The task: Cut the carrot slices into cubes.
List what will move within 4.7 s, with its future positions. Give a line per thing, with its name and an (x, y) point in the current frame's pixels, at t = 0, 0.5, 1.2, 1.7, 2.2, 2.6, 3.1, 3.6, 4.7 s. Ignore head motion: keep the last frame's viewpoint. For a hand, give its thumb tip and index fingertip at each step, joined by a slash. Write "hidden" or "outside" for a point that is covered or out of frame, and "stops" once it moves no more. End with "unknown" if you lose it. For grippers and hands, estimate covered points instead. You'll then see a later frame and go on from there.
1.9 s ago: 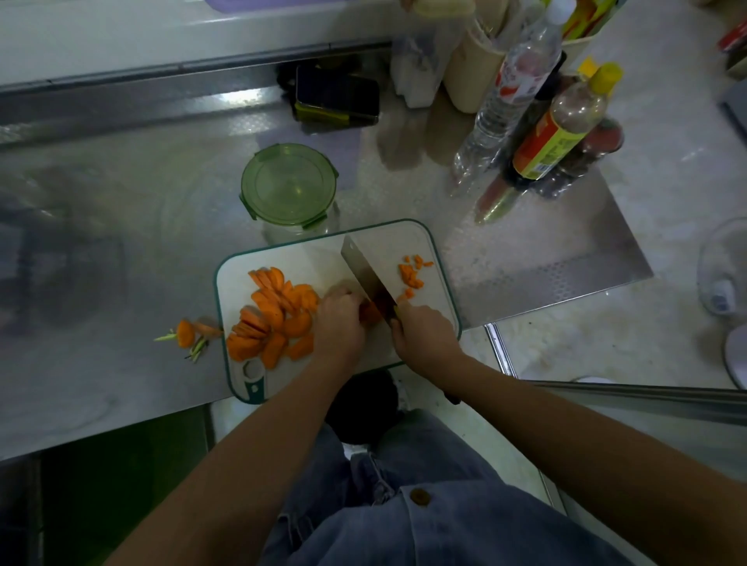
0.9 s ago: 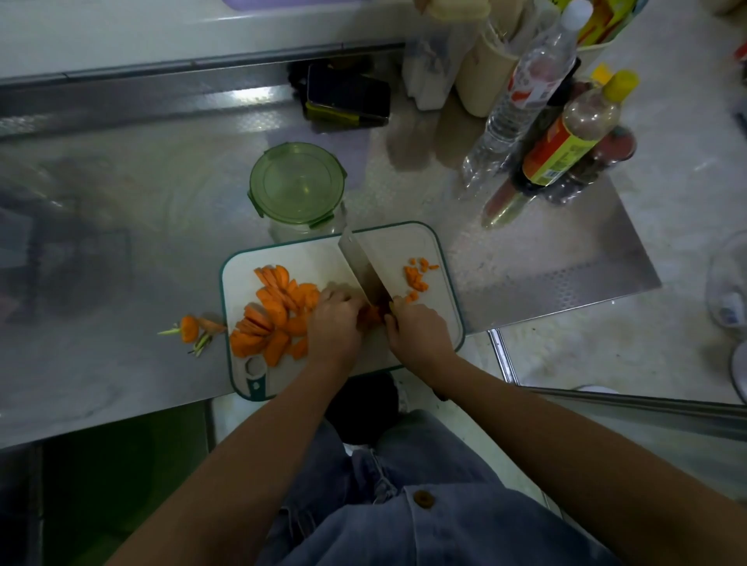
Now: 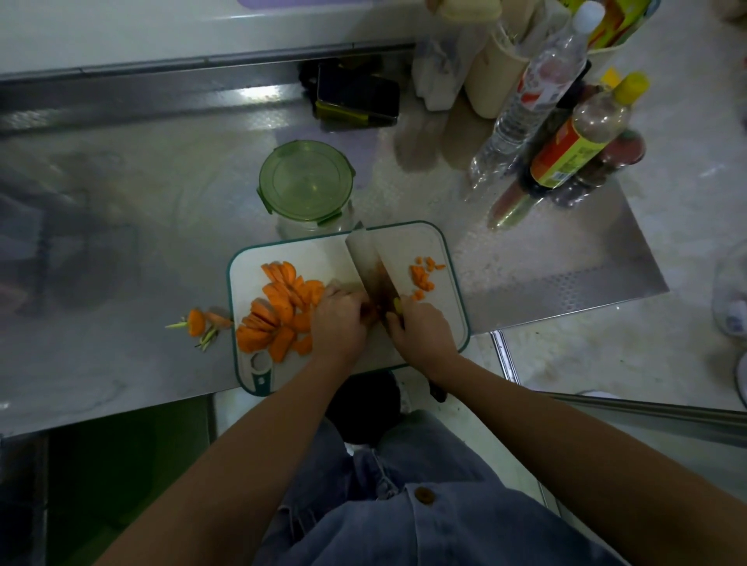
steel cleaver with black handle: (385, 292) (389, 321) (445, 289) (385, 297) (375, 300) (379, 298) (422, 301) (421, 304) (407, 301)
small bunch of carrot strips: (370, 312) (385, 295) hidden hidden hidden hidden hidden hidden hidden
small stack of carrot slices: hidden hidden hidden hidden (266, 303) (288, 290) (367, 312) (379, 304) (388, 304)
left hand: (367, 311)/(365, 309) (344, 305)/(348, 292) (349, 308)/(348, 298) (283, 298)/(265, 279) (280, 308)/(263, 294) (315, 295)/(302, 290) (370, 321)/(355, 306) (386, 306)/(365, 298) (378, 303)/(373, 308)
right hand: (390, 308)/(398, 305) (396, 336)/(404, 337) (442, 299)/(450, 305) (385, 307)/(391, 315) (376, 311)/(383, 316) (380, 309)/(389, 315) (423, 316)/(426, 314) (424, 318)/(428, 307) (417, 319)/(419, 310)

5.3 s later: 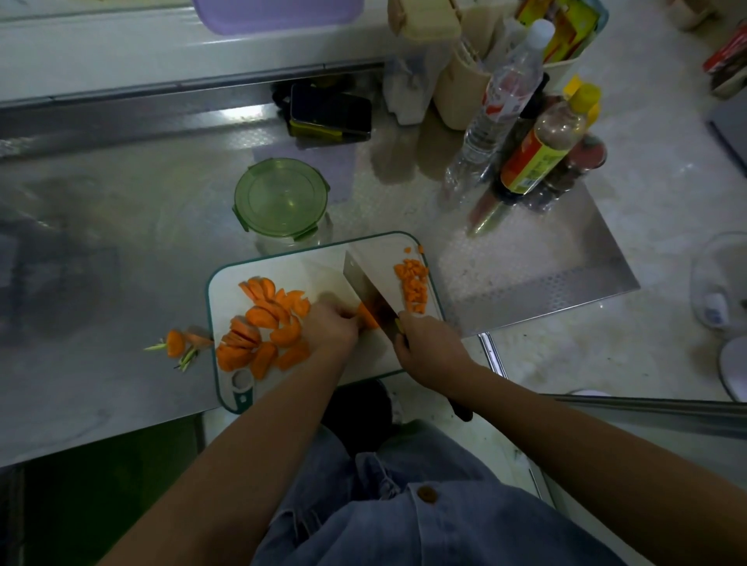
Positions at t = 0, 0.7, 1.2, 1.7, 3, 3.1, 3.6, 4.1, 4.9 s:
steel cleaver with black handle: (386, 317) (377, 312) (374, 305) (376, 315) (409, 303) (407, 302) (383, 311) (374, 307) (366, 306)
left hand: (364, 310)/(360, 317) (359, 316)/(357, 321) (359, 316)/(355, 318) (364, 312)/(356, 313) (363, 316)/(373, 297) (359, 315)/(366, 297) (341, 319)/(346, 305) (351, 321)/(351, 316) (350, 318)/(352, 313)
right hand: (396, 330)/(401, 330) (387, 333)/(392, 329) (385, 323)/(390, 318) (386, 332)/(385, 307) (410, 312)/(417, 285) (408, 310)/(415, 285) (390, 322)/(392, 312) (381, 321)/(386, 308) (376, 324)/(379, 309)

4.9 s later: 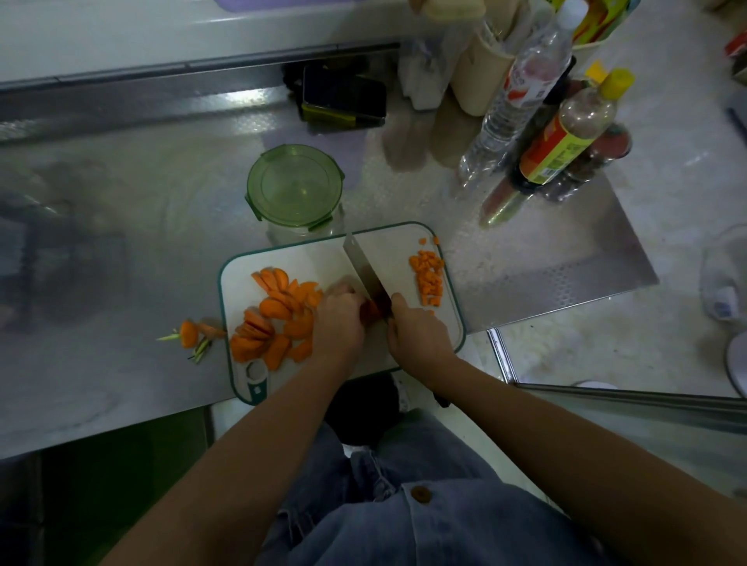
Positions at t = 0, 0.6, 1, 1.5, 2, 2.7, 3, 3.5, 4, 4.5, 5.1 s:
steel cleaver with black handle: (381, 299) (381, 309) (380, 299) (377, 309) (374, 305) (374, 302) (371, 313) (373, 301) (368, 313) (384, 307) (395, 307)
small stack of carrot slices: (368, 312) (363, 314) (363, 313) (360, 313) (362, 313) (359, 313) (354, 318) (357, 310) (382, 303) hidden hidden
left hand: (364, 310)/(365, 305) (351, 319)/(355, 313) (356, 312)/(357, 312) (354, 310)/(358, 311) (348, 311)/(355, 310) (346, 313)/(348, 303) (350, 315)/(346, 310) (354, 312)/(348, 303) (351, 309)/(342, 295) (340, 313)/(346, 302) (339, 315)/(334, 303)
right hand: (391, 317)/(393, 302) (390, 324)/(391, 311) (386, 313)/(391, 299) (386, 325)/(389, 314) (383, 317)/(386, 306) (381, 315)/(385, 300) (380, 326)/(378, 298) (378, 312)/(384, 294) (377, 324)/(379, 306) (388, 316)/(392, 297) (399, 318)/(401, 300)

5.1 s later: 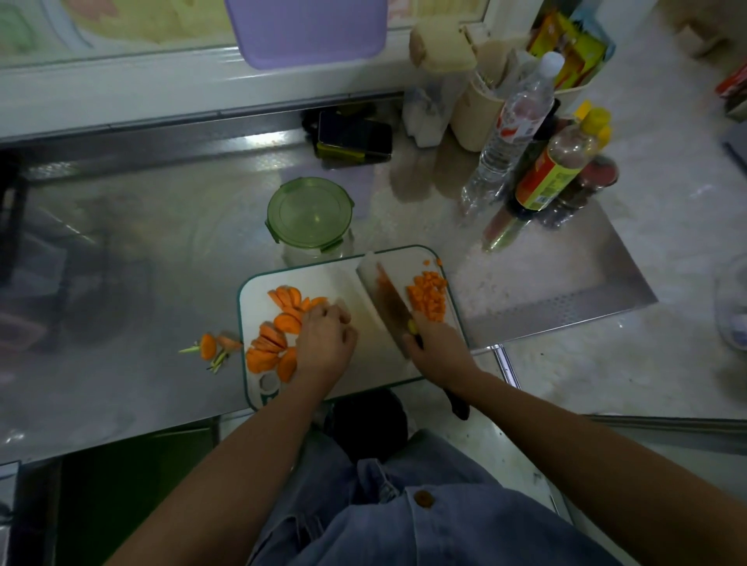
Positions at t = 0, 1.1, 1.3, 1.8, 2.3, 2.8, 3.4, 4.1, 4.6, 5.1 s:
steel cleaver with black handle: (400, 322) (388, 316) (387, 314) (382, 317) (385, 312) (448, 290) (457, 291) (429, 339) (428, 310) (381, 311)
left hand: (347, 329)/(343, 319) (373, 289)/(385, 296) (368, 287)/(379, 294) (359, 268)/(384, 292) (366, 288)/(375, 300) (424, 297)/(421, 272) (423, 285)/(414, 267) (347, 322)/(340, 321) (343, 326)/(333, 323) (286, 328)/(274, 315)
right hand: (404, 332)/(406, 315) (417, 315)/(411, 284) (411, 309)/(408, 282) (395, 306)/(396, 281) (386, 323)/(392, 292) (447, 301)/(456, 309) (457, 305)/(468, 314) (450, 345)/(452, 354) (448, 320)/(441, 317) (391, 305)/(399, 328)

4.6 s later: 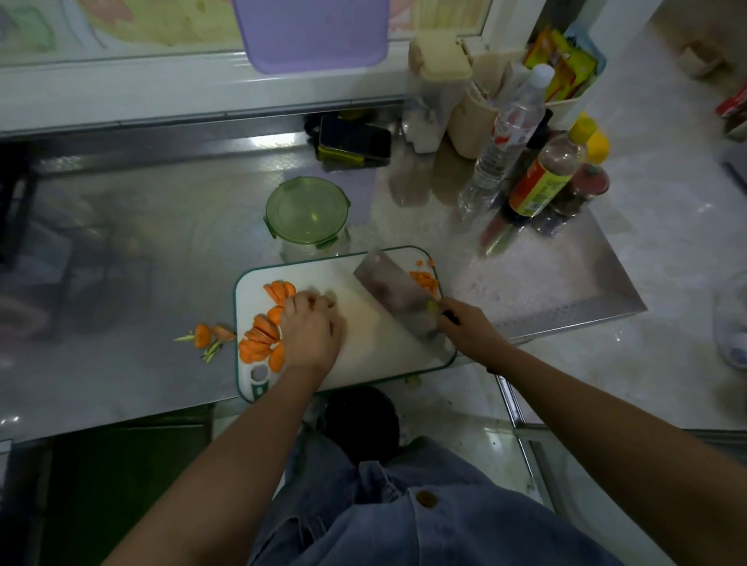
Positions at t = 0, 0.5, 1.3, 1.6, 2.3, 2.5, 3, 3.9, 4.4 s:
steel cleaver with black handle: (419, 308) (372, 307) (394, 305) (397, 319) (396, 319) (394, 321) (395, 326) (388, 319) (383, 323)
small stack of carrot slices: hidden (276, 315) (352, 307) (359, 316) (356, 308) (355, 310) (372, 319) stops
left hand: (334, 320)/(325, 317) (279, 321)/(268, 307) (350, 305)/(340, 307) (356, 313)/(343, 318) (360, 303)/(344, 311) (355, 307)/(341, 314) (368, 320)/(360, 330) stops
right hand: (438, 318)/(431, 316) (382, 302)/(389, 325) (395, 309)/(408, 321) (405, 335)/(410, 332) (403, 334)/(408, 333) (402, 337)/(407, 337) (402, 346)/(408, 339) (397, 331)/(393, 307) (396, 339)/(395, 318)

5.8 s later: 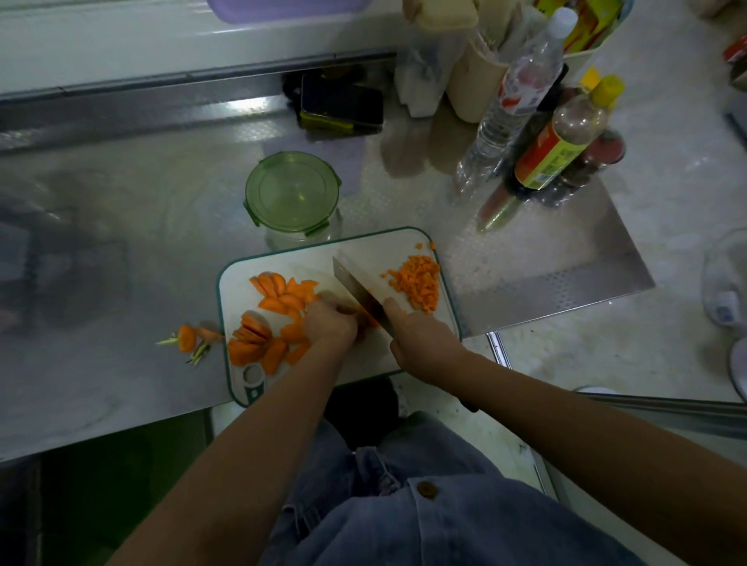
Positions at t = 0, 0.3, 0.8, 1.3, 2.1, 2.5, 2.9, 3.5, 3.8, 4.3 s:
steel cleaver with black handle: (381, 315) (372, 311) (407, 297) (416, 304) (422, 303) (427, 305) (423, 307) (421, 313) (406, 316) (402, 313)
small stack of carrot slices: (366, 319) (370, 311) (370, 311) (373, 315) (376, 306) (382, 310) (373, 312) (373, 309) (362, 313) (365, 314)
left hand: (363, 312)/(357, 314) (355, 314)/(356, 319) (363, 311)/(356, 315) (367, 313)/(372, 301) (373, 287)/(386, 281) (379, 298)/(392, 281) (365, 331)/(374, 293) (370, 313)/(368, 297) (362, 319)/(355, 298) (371, 322)/(360, 295)
right hand: (395, 331)/(385, 299) (393, 332)/(381, 293) (415, 309)/(413, 282) (417, 315)/(420, 277) (422, 308)/(416, 284) (427, 313)/(425, 288) (424, 315)/(426, 292) (422, 323)/(422, 291) (412, 328)/(414, 306) (411, 323)/(410, 302)

